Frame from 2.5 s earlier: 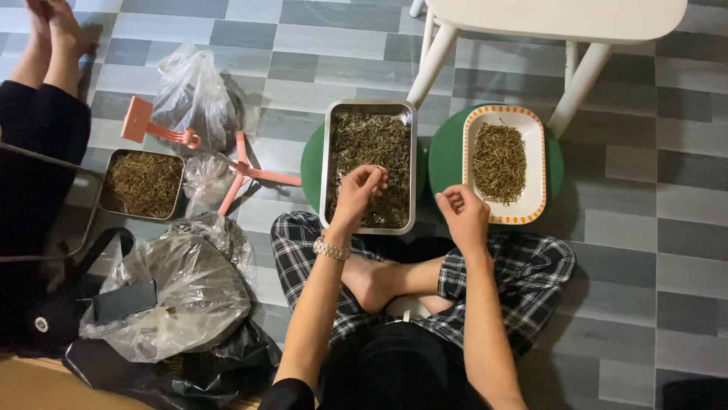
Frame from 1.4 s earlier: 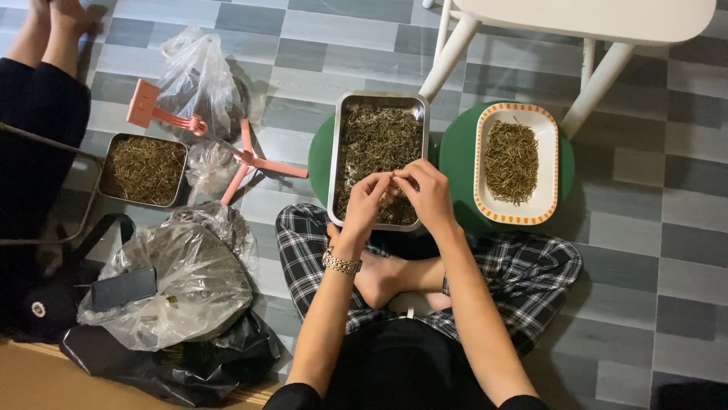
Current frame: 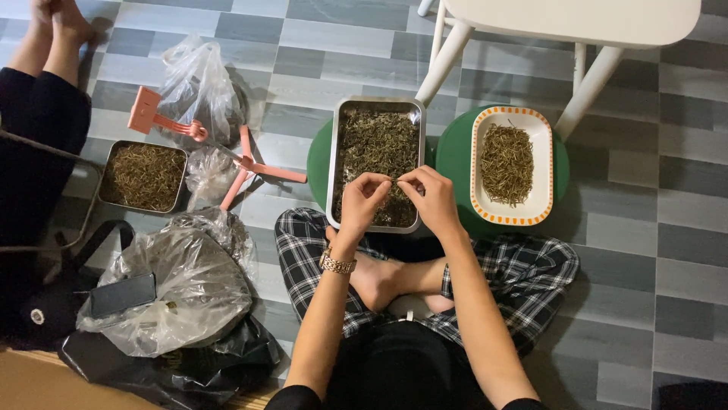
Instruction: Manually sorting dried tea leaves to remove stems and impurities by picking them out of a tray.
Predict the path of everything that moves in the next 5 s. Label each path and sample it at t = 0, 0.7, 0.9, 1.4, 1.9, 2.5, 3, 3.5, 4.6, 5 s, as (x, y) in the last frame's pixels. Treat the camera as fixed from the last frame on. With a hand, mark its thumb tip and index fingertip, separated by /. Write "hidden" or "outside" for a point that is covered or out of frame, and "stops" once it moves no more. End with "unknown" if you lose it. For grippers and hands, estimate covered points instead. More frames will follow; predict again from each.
small dried tea stem: (395, 180) (392, 183) (393, 185) (396, 192) (399, 195) (403, 196) hidden hidden hidden hidden
left hand: (388, 184)/(389, 181) (389, 188)/(387, 182) (393, 191)/(389, 186) (392, 193)/(390, 195) (398, 193)/(399, 199) (401, 193)/(408, 196) (356, 182)/(363, 179) (364, 184)/(361, 183) (366, 180)/(362, 175) (368, 178)/(366, 177)
right hand: (401, 184)/(401, 183) (396, 185)/(396, 184) (397, 185)/(396, 185) (400, 194)/(400, 193) (396, 199)/(393, 199) (399, 200)/(396, 199) (513, 173)/(512, 174) (521, 181)/(529, 183) (498, 178)/(499, 178) (494, 182)/(495, 182)

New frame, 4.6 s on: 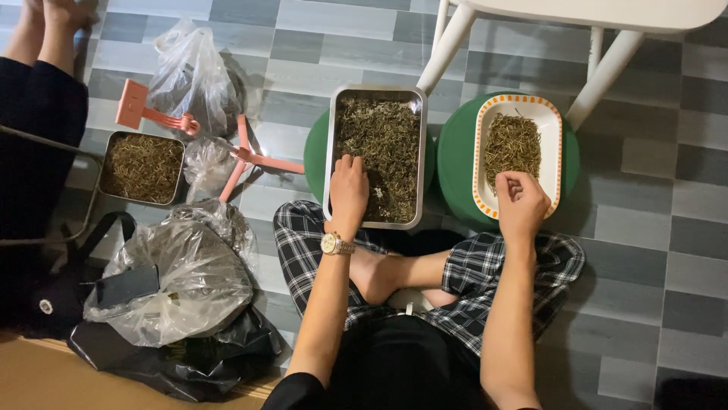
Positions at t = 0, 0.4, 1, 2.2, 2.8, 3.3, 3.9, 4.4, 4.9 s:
left hand: (364, 177)/(360, 173) (366, 176)/(364, 176) (382, 170)/(374, 177) (376, 180)/(372, 184) (376, 186)/(369, 194) (380, 180)/(376, 182) (382, 178)/(377, 178) (423, 190)/(415, 191) (491, 178)/(483, 177)
right hand: (500, 177)/(501, 177) (495, 182)/(497, 182) (493, 185)/(492, 185) (402, 172)/(410, 170) (397, 172)/(407, 171) (394, 180)/(399, 181) (387, 188)/(392, 190) (458, 174)/(457, 179) (505, 176)/(509, 180)

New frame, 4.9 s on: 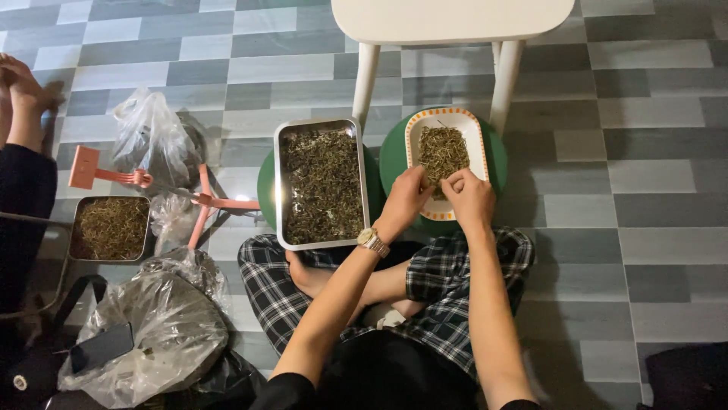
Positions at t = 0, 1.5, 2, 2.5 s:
left hand: (430, 188)/(421, 188) (354, 268)/(347, 271) (354, 274)/(349, 279) (351, 272)/(348, 277)
right hand: (446, 185)/(451, 187) (448, 108)/(450, 111) unknown

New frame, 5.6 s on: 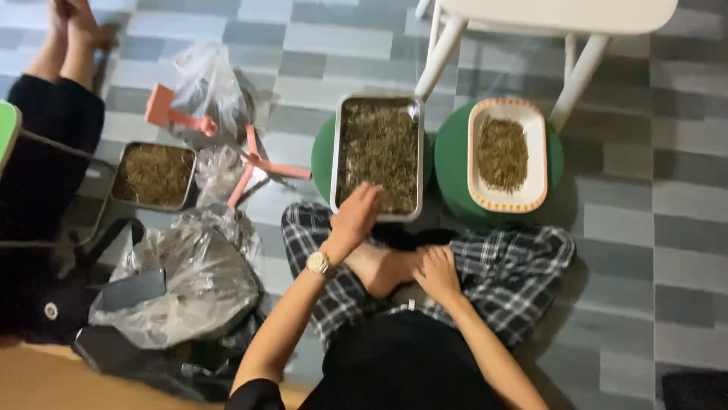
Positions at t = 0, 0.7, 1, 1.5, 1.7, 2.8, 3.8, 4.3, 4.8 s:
left hand: (379, 201)/(380, 195) (388, 172)/(384, 166) (391, 178)/(381, 168) (418, 240)/(409, 234) (414, 257)/(416, 243) (361, 167)/(357, 160) (372, 166)/(361, 158) (374, 167)/(365, 157) (378, 161)/(368, 159)
right hand: (413, 267)/(417, 247) (412, 260)/(415, 244) (410, 257)/(415, 245) (420, 235)/(412, 237) (410, 256)/(410, 253) (506, 172)/(515, 160) (419, 247)/(425, 247) (510, 153)/(513, 162) (415, 144)/(419, 143)

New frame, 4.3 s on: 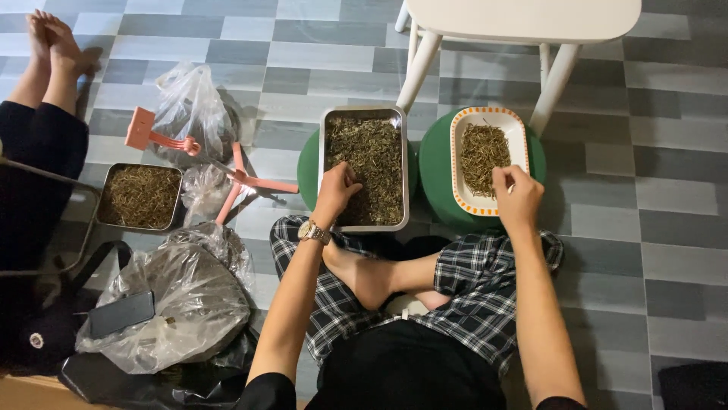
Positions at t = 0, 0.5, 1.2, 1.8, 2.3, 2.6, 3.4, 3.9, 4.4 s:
small dried tea stem: hidden hidden hidden hidden hidden hidden hidden (381, 189) (473, 178)
left hand: (361, 189)/(351, 179) (364, 183)/(354, 181) (366, 162)/(366, 160) (361, 161)/(356, 163) (359, 161)/(356, 160) (359, 165)/(355, 162) (355, 166)/(354, 161) (361, 172)/(361, 158) (431, 178)/(426, 178)
right hand: (491, 170)/(494, 179) (399, 165)/(403, 164) (375, 167)/(380, 164) (374, 161)/(380, 162) (374, 162)/(380, 161) (374, 162)/(380, 160) (382, 176)/(387, 185) (386, 191)/(388, 192) (472, 175)/(469, 183)

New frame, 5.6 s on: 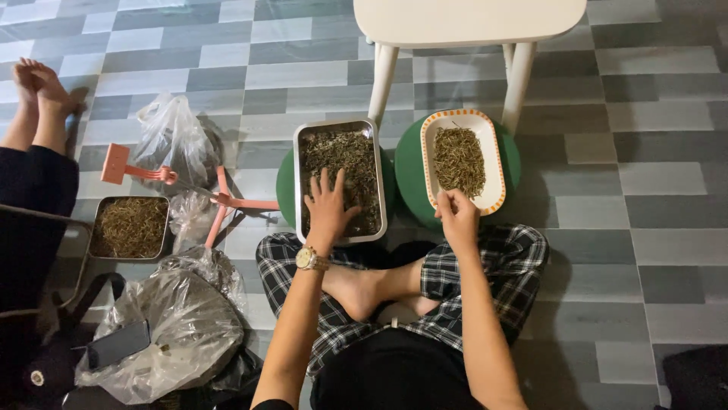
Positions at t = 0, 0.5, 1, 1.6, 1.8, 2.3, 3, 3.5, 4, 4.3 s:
left hand: (361, 210)/(344, 170) (343, 202)/(344, 193) (347, 195)/(343, 192) (346, 201)/(344, 202) (345, 202)/(344, 201) (339, 199)/(340, 198) (341, 196)/(338, 178) (346, 193)/(343, 189) (346, 193)/(342, 192) (348, 201)/(346, 196)
right hand: (441, 193)/(436, 206) (424, 200)/(419, 212) (389, 207)/(390, 208) (353, 205)/(339, 190) (352, 204)/(341, 194) (349, 200)/(346, 198) (353, 207)/(348, 202) (351, 203)/(348, 200) (349, 202)/(349, 196) (347, 196)/(345, 192)

